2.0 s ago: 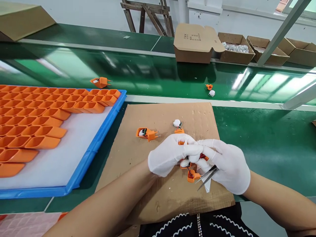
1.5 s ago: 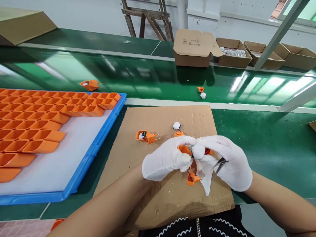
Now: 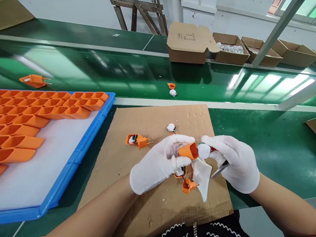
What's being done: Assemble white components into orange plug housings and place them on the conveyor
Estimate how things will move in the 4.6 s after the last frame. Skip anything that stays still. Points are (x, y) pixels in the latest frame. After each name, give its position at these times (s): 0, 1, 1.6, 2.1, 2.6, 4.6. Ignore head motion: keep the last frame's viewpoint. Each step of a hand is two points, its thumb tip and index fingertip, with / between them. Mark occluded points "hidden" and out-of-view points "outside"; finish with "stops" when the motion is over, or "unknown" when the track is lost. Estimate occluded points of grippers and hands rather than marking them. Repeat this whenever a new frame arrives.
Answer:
orange plug housing: (189, 151) (192, 153) (190, 154) (190, 154) (196, 157) (200, 107)
white component wired to orange plug cap: (205, 151) (203, 153) (205, 153) (202, 155) (203, 157) hidden
metal tweezers: (220, 169) (213, 176) (219, 178) (213, 180) (206, 183) hidden
left hand: (195, 160)/(192, 143) (190, 159)/(197, 137) (187, 156)/(190, 144) (195, 162)/(192, 148) (199, 166)/(196, 151) (187, 160)/(188, 168)
right hand: (211, 150)/(202, 140) (225, 151)/(202, 141) (221, 148)/(204, 140) (219, 152)/(201, 142) (213, 154)/(202, 148) (208, 110)/(211, 115)

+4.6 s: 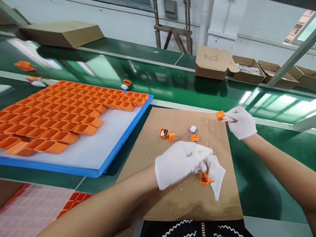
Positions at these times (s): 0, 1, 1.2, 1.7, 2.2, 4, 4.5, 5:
orange plug housing: (220, 115) (223, 102) stops
orange plug housing: (163, 133) (200, 143) (213, 153) (220, 157) (216, 159) (210, 154) stops
white component wired to orange plug cap: (168, 135) (209, 146) (219, 154) (230, 148) (222, 149) hidden (218, 158) (218, 158)
metal tweezers: hidden (222, 161) (233, 159) (258, 148) (242, 163) hidden (238, 180) (237, 182)
left hand: (211, 153)/(209, 161) (195, 149)/(205, 139) (206, 154)/(218, 145) (215, 168)/(227, 160) (217, 169)/(221, 160) (205, 158)/(218, 148) (208, 159)/(219, 150) (210, 159)/(223, 150)
right hand: (225, 119)/(228, 124) (207, 158)/(202, 147) (223, 158)/(219, 162) (235, 153)/(231, 154) (225, 154)/(221, 143) unknown

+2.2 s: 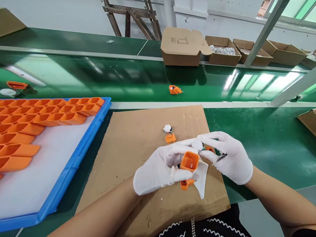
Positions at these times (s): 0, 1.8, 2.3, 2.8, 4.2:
orange plug housing: (190, 162) (178, 156) (181, 156) (183, 155) (184, 153)
white component wired to orange plug cap: (200, 145) hidden (193, 157) (195, 156) (194, 152)
metal tweezers: (221, 158) hidden (216, 180) (217, 181) (222, 159)
left hand: (194, 172)/(198, 160) (181, 160)/(192, 147) (185, 161)/(195, 148) (188, 161)/(198, 149) (184, 158)/(191, 145)

